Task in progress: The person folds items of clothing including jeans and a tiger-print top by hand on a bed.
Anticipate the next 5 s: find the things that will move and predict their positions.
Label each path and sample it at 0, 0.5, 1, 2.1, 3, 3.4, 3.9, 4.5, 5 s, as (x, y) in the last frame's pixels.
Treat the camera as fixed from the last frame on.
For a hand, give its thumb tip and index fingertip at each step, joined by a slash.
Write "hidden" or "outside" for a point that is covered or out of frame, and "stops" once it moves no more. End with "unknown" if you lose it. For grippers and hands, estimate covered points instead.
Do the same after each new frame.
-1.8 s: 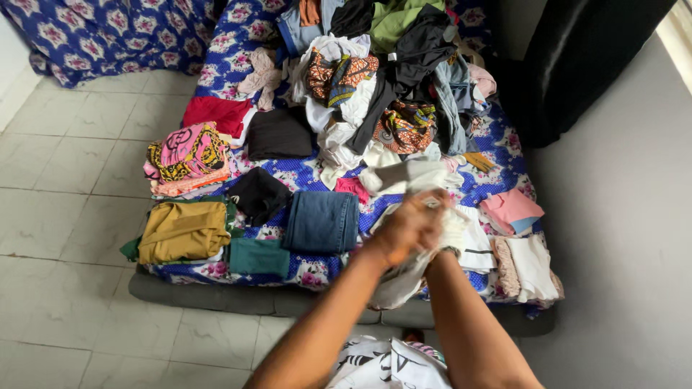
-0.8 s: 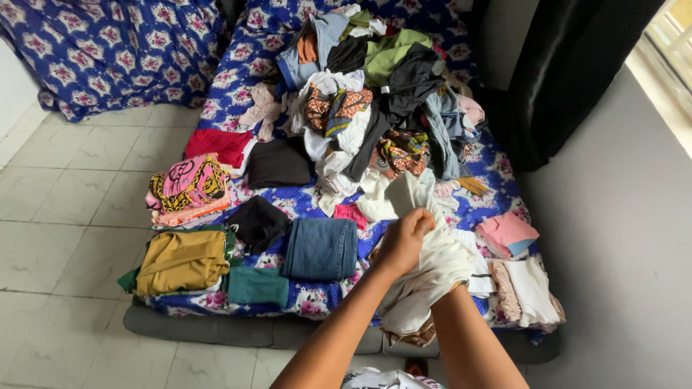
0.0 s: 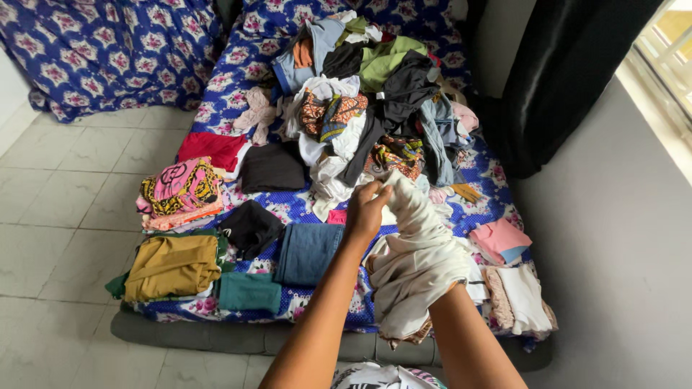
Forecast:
tiger-print top: (417, 254) (439, 236) (380, 248) (380, 235) (420, 232) (402, 232) (398, 239) (383, 253) (378, 266)
left hand: (389, 186)/(384, 191) (425, 281)/(428, 236) (346, 185)/(342, 174) (352, 225)/(357, 221) (406, 233)/(401, 221) (363, 214)/(380, 198) (339, 216)/(329, 214) (370, 247)/(368, 239) (367, 208)/(383, 203)
right hand: (399, 217)/(391, 207) (417, 199)/(408, 187) (410, 233)/(403, 220) (508, 217)/(522, 200) (492, 164)/(464, 157) (440, 210)/(449, 196) (480, 194)/(470, 187) (414, 209)/(410, 188) (401, 227)/(390, 225)

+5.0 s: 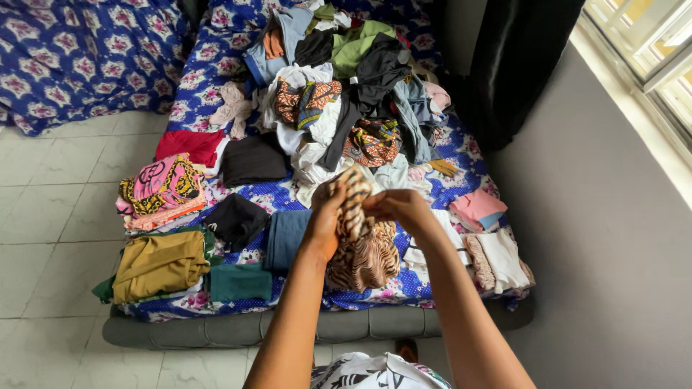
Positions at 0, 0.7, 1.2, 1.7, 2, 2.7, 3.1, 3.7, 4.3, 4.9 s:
tiger-print top: (360, 238) (364, 237) (370, 240) (377, 234) (380, 248) (371, 238) (382, 241) (387, 234) (382, 233) (376, 238)
left hand: (343, 182)/(359, 177) (367, 197)/(349, 186) (367, 218)/(355, 191) (366, 212)/(368, 198) (391, 223)/(393, 214) (349, 212)/(352, 213) (381, 219)/(385, 225) (389, 217)/(387, 202) (382, 206)/(375, 193) (360, 206)/(359, 203)

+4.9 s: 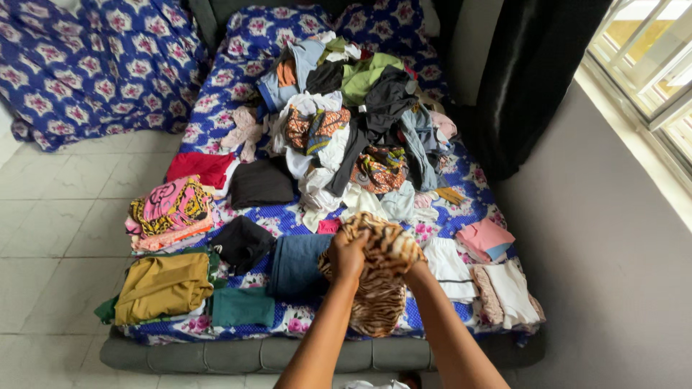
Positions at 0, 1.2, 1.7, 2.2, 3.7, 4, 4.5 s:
tiger-print top: (381, 265) (332, 271) (340, 269) (373, 265) (393, 260) (401, 252) (398, 252)
left hand: (367, 232)/(366, 228) (235, 234)/(238, 229) (224, 248)/(228, 243) (385, 242)/(378, 224) (352, 235)/(348, 216) (353, 235)/(357, 225) (357, 222)/(356, 210)
right hand: (379, 250)/(371, 244) (535, 216)/(533, 208) (548, 214)/(557, 212) (413, 229)/(410, 215) (427, 214)/(417, 209) (459, 205)/(448, 206) (470, 199)/(460, 208)

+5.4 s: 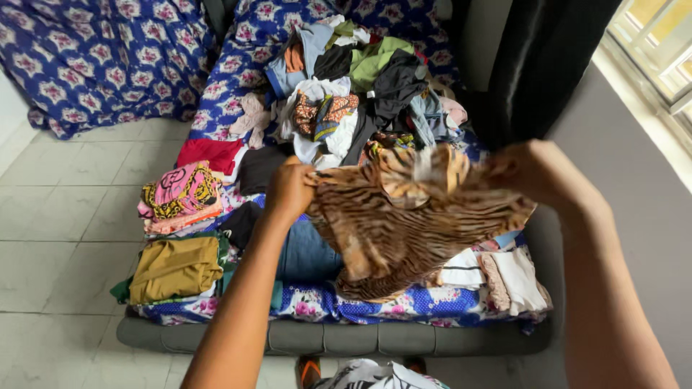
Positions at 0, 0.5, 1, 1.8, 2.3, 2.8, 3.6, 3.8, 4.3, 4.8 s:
tiger-print top: (402, 221) (375, 223) (388, 156) (390, 201) (395, 209) (383, 204) (365, 207) (367, 208) (306, 229) (337, 206)
left hand: (309, 180)/(316, 169) (287, 178)/(296, 177) (359, 159)/(364, 161) (302, 171)/(293, 148) (292, 164)/(292, 152) (282, 149)/(271, 140) (258, 159)/(248, 155) (252, 163)/(239, 162) (293, 159)/(276, 157) (289, 129)/(268, 131)
right hand: (494, 177)/(490, 163) (511, 189)/(496, 190) (439, 152)/(413, 162) (490, 165)/(498, 128) (515, 156)/(518, 141) (493, 158)/(494, 140) (483, 162)/(480, 158) (508, 161)/(501, 158) (435, 207)/(425, 207) (354, 248)/(348, 253)

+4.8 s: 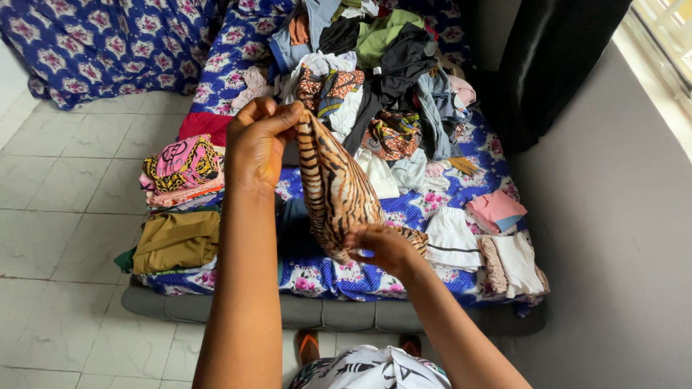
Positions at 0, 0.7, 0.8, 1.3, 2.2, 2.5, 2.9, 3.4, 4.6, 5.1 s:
tiger-print top: (341, 189) (341, 190) (344, 192) (332, 200) (373, 222) (377, 225) (386, 210) (381, 197) (378, 221) (380, 208)
left hand: (293, 109)/(272, 111) (239, 122)/(220, 121) (225, 127)/(206, 128) (207, 141)/(192, 144) (275, 182)/(274, 167) (292, 187)/(292, 147) (291, 170)/(296, 135) (265, 162)/(266, 153) (351, 146)/(365, 151) (349, 151)/(340, 147)
right hand: (357, 232)/(351, 238) (422, 189)/(420, 190) (437, 181)/(434, 180) (474, 163)/(458, 165) (490, 171)/(486, 152) (488, 190)/(476, 179) (500, 188)/(504, 164) (530, 184)/(534, 175) (371, 181)/(375, 146) (411, 154)/(405, 145)

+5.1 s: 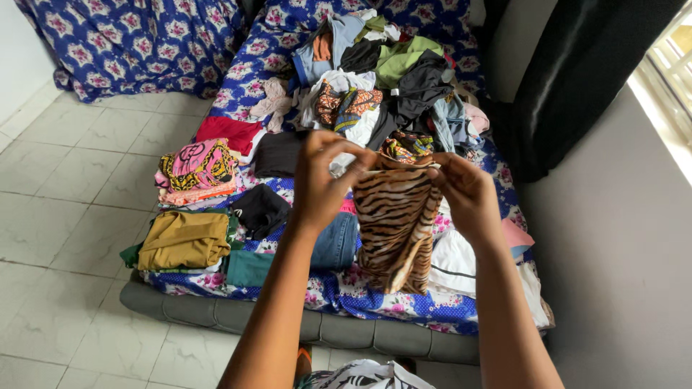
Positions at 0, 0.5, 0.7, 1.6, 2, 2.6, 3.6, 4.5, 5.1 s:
tiger-print top: (395, 221) (431, 211) (431, 198) (420, 200) (418, 201) (398, 236) (362, 167) (375, 193) (389, 213)
left hand: (372, 163)/(361, 158) (403, 189)/(405, 165) (404, 162)/(405, 107) (382, 183)/(384, 165) (391, 188)/(392, 174) (390, 201)/(406, 204) (328, 73)/(356, 82) (321, 132)/(351, 131) (308, 200)/(328, 189)
right hand: (430, 172)/(424, 163) (515, 159)/(510, 153) (520, 150)/(514, 143) (468, 149)/(463, 138) (494, 160)/(485, 159) (439, 146)/(436, 149) (428, 209)/(426, 202) (448, 212)/(428, 213) (454, 178)/(423, 168)

